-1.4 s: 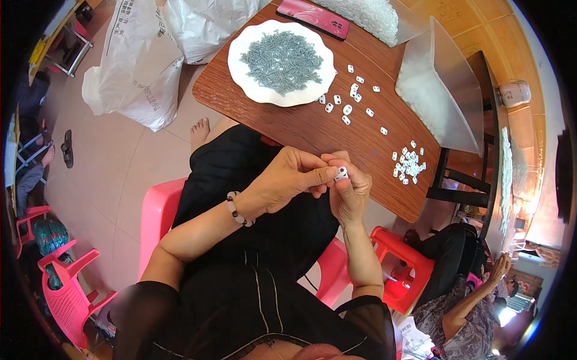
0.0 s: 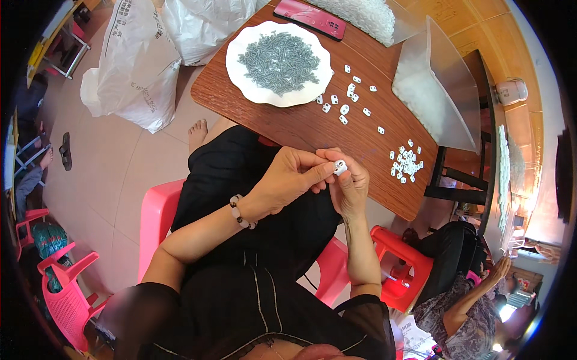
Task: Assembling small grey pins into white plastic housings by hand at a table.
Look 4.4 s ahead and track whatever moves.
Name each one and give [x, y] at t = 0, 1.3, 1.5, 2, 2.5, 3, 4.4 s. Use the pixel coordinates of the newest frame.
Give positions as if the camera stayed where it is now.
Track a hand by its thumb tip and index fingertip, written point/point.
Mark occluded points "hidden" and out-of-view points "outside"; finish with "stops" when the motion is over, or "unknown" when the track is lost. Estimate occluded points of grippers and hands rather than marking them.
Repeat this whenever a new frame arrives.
white plastic housing: [340, 167] [352, 164] [355, 162] [351, 164] [350, 163] [350, 157] [347, 153]
left hand: [332, 167]/[336, 173] [345, 161]/[349, 169] [344, 161]/[349, 166] [344, 162]/[347, 165] [344, 164]/[346, 167] [344, 155]/[346, 157] [337, 151]/[339, 156]
right hand: [347, 176]/[328, 153] [354, 173]/[343, 150] [357, 170]/[348, 147] [352, 172]/[343, 150] [352, 170]/[341, 152] [350, 170]/[346, 137] [348, 158]/[344, 138]

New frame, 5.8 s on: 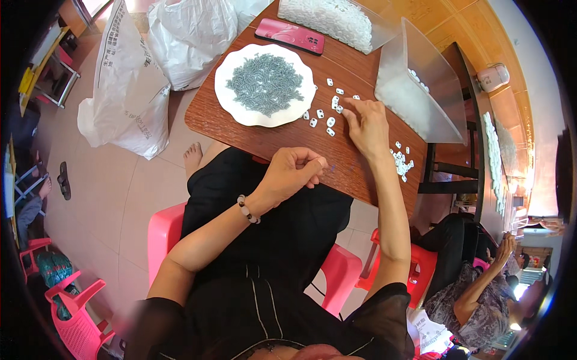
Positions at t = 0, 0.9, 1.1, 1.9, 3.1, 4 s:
small white plastic insert: [340, 109] [344, 142] [336, 149] [327, 133] [337, 153] hidden
left hand: [325, 161]/[326, 168] [290, 117]/[292, 104] [269, 100]/[266, 94] [294, 97]/[290, 101] [330, 150]/[324, 154] [330, 153]/[324, 156]
right hand: [349, 112]/[350, 104] [345, 145]/[346, 139] [336, 153]/[337, 147] [330, 137]/[328, 133] [342, 155]/[341, 153] unknown

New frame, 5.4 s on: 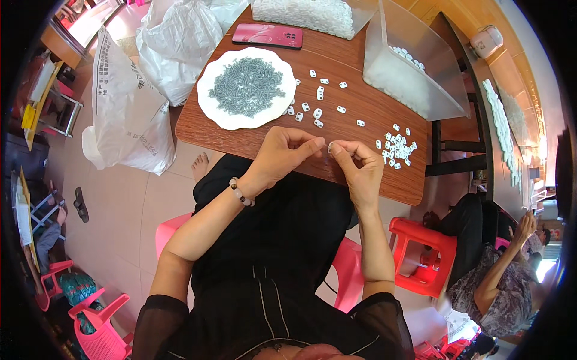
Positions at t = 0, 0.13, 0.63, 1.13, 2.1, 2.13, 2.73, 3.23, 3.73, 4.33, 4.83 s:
small white plastic insert: [331, 147] [330, 148] [325, 149] [332, 145] [341, 141] [341, 141] [341, 145] [331, 152] [323, 158] stops
white plastic housing: [317, 113] [317, 113] [317, 113] [317, 113] [319, 107] [320, 107] [310, 141] [311, 147] [310, 152] stops
small grey pin: [325, 146] [325, 146] [321, 148] [326, 143] [335, 140] [336, 140] [337, 141] [326, 149] [318, 156] stops
left hand: [323, 140]/[322, 149] [323, 143]/[323, 151] [321, 146]/[321, 152] [319, 141]/[321, 140] [318, 111]/[314, 105] [320, 112]/[315, 105] [304, 136]/[310, 135] [303, 144]/[310, 146] [302, 148]/[310, 152] [304, 150]/[311, 152] [307, 153]/[311, 154]
right hand: [335, 147]/[334, 145] [334, 149]/[332, 147] [329, 150]/[327, 148] [335, 146]/[334, 143] [344, 144]/[343, 139] [345, 144]/[344, 139] [348, 146]/[343, 142] [337, 152]/[332, 153] [328, 158]/[328, 164] stops

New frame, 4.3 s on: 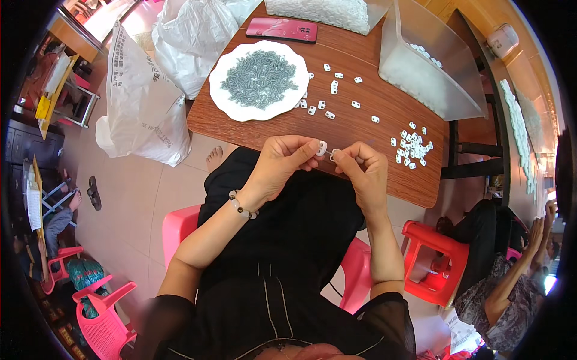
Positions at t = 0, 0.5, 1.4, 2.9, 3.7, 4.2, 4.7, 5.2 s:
white plastic housing: [322, 148] [321, 149] [322, 152] [331, 156] [330, 158] [328, 163] stops
left hand: [315, 144]/[322, 147] [318, 147]/[322, 149] [319, 147]/[324, 150] [324, 147]/[330, 157] [324, 156]/[331, 158] [318, 155]/[327, 167] [317, 158]/[325, 168] [319, 162]/[323, 172]
right hand: [338, 153]/[338, 162] [337, 155]/[338, 163] [334, 157]/[337, 163] [331, 158]/[329, 137] [321, 171]/[321, 143] [320, 177]/[320, 148] [319, 179]/[318, 152] [316, 179]/[315, 153]

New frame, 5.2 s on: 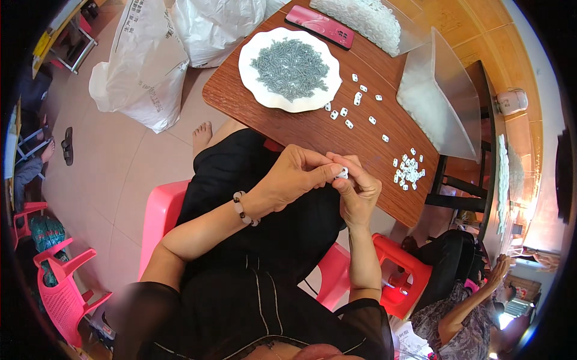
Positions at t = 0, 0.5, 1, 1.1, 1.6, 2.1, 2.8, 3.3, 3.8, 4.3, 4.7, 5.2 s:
white plastic housing: [343, 173] [342, 177] [340, 169] [341, 168] [342, 167] [342, 168] [342, 162] [341, 162] [338, 161] [338, 161] [343, 155] [458, 97]
left hand: [339, 168]/[338, 178] [340, 173]/[337, 186] [336, 167]/[337, 177] [335, 164]/[338, 175] [336, 162]/[339, 171] [337, 164]/[341, 172] [336, 159]/[337, 165] [336, 158]/[335, 164] [334, 157]/[332, 167] stops
right hand: [333, 183]/[334, 158] [331, 185]/[334, 162] [333, 175]/[333, 157] [338, 177]/[334, 154] [343, 177]/[334, 151] [339, 177]/[333, 156] [337, 177]/[336, 145] [337, 172]/[333, 146] [331, 169]/[331, 148] [331, 168]/[330, 146] [343, 161]/[339, 143] [455, 95]/[460, 91]

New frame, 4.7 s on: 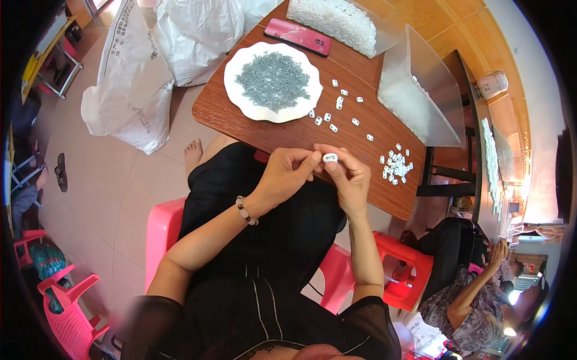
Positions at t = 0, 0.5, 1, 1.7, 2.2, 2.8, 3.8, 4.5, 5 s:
white plastic housing: [330, 157] [436, 88] hidden hidden hidden hidden hidden hidden hidden
bunch of white plastic housings: [324, 120] [324, 120] [324, 120] [324, 120] [324, 120] [324, 120] [315, 111] [318, 102] [327, 113]
left hand: [322, 156]/[325, 166] [319, 159]/[322, 168] [319, 159]/[322, 169] [318, 159]/[321, 171] [317, 163]/[320, 173] [319, 162]/[319, 174] [278, 117]/[278, 108] stops
right hand: [330, 163]/[326, 147] [433, 87]/[438, 82] [429, 86]/[435, 82] [355, 109]/[361, 93] [350, 103]/[357, 89] [369, 96]/[368, 96] [312, 121]/[323, 101] [310, 104]/[317, 92] [319, 98]/[332, 79]

